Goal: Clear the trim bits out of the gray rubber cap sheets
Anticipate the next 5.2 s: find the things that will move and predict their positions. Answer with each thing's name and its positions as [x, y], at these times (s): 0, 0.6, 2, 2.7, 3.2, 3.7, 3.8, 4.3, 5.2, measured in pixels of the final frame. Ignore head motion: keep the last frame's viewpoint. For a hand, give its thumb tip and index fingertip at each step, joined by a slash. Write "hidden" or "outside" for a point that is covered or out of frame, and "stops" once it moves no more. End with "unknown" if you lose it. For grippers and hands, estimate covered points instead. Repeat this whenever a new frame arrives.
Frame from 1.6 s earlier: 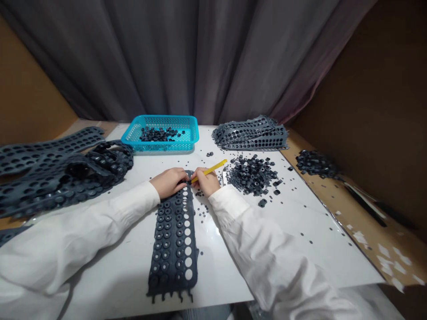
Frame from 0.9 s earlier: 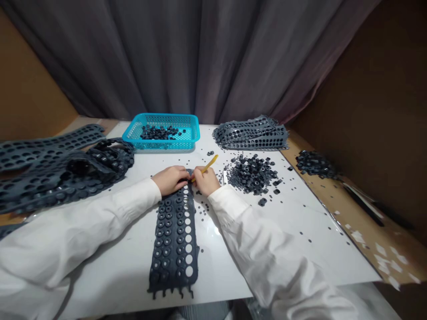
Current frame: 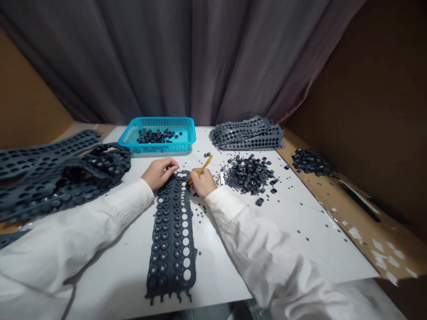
yellow craft knife: [203, 168] [204, 168] [188, 202] stops
long white trimming tool: [222, 179] [222, 179] [224, 201] [224, 171] [213, 173] [213, 185] [214, 187] [214, 194] [213, 198]
small dark rubber cap: hidden [180, 174] [181, 177] [183, 178] [186, 176] [185, 181] stops
left hand: [179, 170]/[179, 172] [180, 171]/[182, 174] [182, 174]/[182, 178] [182, 175]/[184, 175] [186, 181]/[187, 177] [185, 181]/[187, 179] stops
right hand: [193, 172]/[189, 182] [194, 171]/[190, 178] [222, 190]/[223, 196] [219, 182]/[216, 182] [197, 175]/[198, 175] [197, 182]/[196, 183] [196, 183]/[195, 184] [195, 187]/[194, 186] [197, 188]/[195, 186]

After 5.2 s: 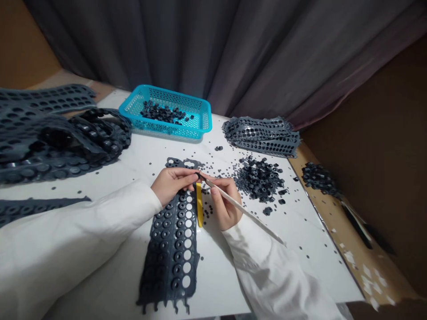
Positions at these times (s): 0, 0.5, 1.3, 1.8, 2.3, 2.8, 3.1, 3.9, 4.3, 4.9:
long white trimming tool: [243, 211] [235, 215] [249, 195] [246, 210] [239, 221] [240, 222] [238, 222] [237, 223] [248, 206] [251, 210]
small dark rubber cap: [199, 177] [199, 177] [199, 178] [201, 180] [201, 183] [201, 183] [201, 183] [203, 185] [204, 186] [205, 188]
left hand: [201, 178]/[200, 173] [201, 178]/[200, 176] [198, 177]/[201, 171] [202, 179]/[201, 183] [202, 181]/[200, 184] [203, 182]/[199, 184] [203, 183]/[199, 184] [205, 186]/[200, 187] stops
right hand: [214, 188]/[210, 186] [212, 188]/[206, 185] [217, 180]/[215, 176] [208, 188]/[209, 188] [207, 188]/[206, 189] [205, 190]/[205, 190] [207, 190]/[205, 190] [208, 188]/[204, 190] [214, 183]/[214, 186] [212, 189]/[213, 192]

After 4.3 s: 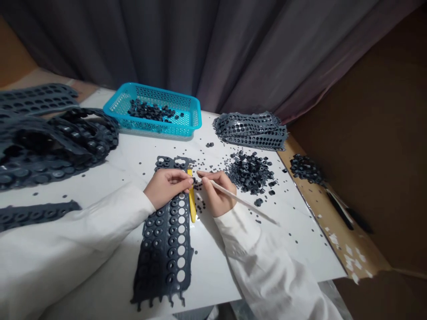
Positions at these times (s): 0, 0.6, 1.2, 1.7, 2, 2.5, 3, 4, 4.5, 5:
long white trimming tool: [237, 198] [239, 202] [240, 208] [239, 209] [240, 209] [238, 215] [230, 216] [240, 210] [239, 213] [236, 214]
right hand: [204, 178]/[204, 181] [201, 184]/[203, 187] [203, 186]/[204, 189] [202, 187]/[203, 189] [202, 187]/[203, 189] [203, 186]/[202, 188] [203, 184]/[199, 186] [200, 188]/[200, 189] stops

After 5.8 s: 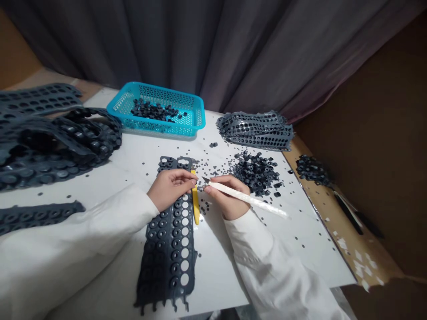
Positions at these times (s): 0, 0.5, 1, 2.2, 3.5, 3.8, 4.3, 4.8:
long white trimming tool: [247, 199] [243, 205] [238, 200] [240, 195] [239, 196] [241, 203] [251, 205] [257, 198]
right hand: [205, 187]/[210, 182] [202, 186]/[205, 189] [202, 183]/[205, 185] [206, 183]/[210, 186] [201, 186]/[205, 189] [202, 185]/[204, 188] [210, 181]/[212, 186] [217, 178]/[221, 181]

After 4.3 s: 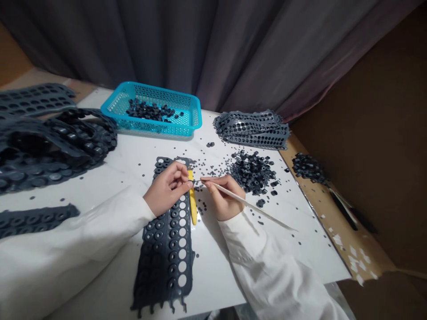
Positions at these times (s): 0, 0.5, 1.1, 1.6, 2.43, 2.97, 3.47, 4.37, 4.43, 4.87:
long white trimming tool: [248, 204] [254, 197] [241, 213] [245, 210] [253, 200] [295, 183] [266, 187] [227, 192] [228, 194] hidden
small dark rubber cap: [191, 181] [191, 177] [196, 185] [197, 188] [195, 183] hidden hidden hidden hidden hidden
left hand: [193, 184]/[187, 178] [193, 179]/[192, 173] [197, 188]/[192, 181] [198, 192]/[194, 185] [196, 184]/[189, 183] [196, 183]/[197, 173] [258, 171]/[255, 166] [165, 178]/[164, 165] [168, 174]/[169, 164] [183, 169]/[186, 166]
right hand: [207, 181]/[209, 186] [213, 178]/[218, 180] [199, 191]/[202, 193] [203, 190]/[207, 193] [216, 178]/[218, 182] [260, 156]/[259, 160] unknown

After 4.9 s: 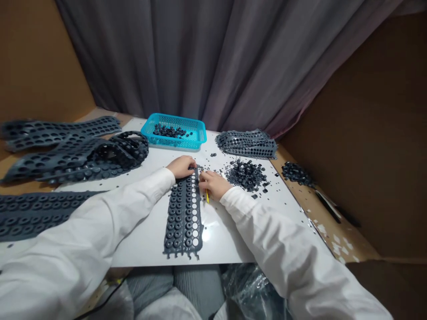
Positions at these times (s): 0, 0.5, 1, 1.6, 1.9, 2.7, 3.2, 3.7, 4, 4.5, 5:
yellow craft knife: [206, 188] [211, 161] [218, 164] stops
right hand: [202, 186]/[203, 191] [206, 162]/[207, 161] [202, 165]/[205, 167] stops

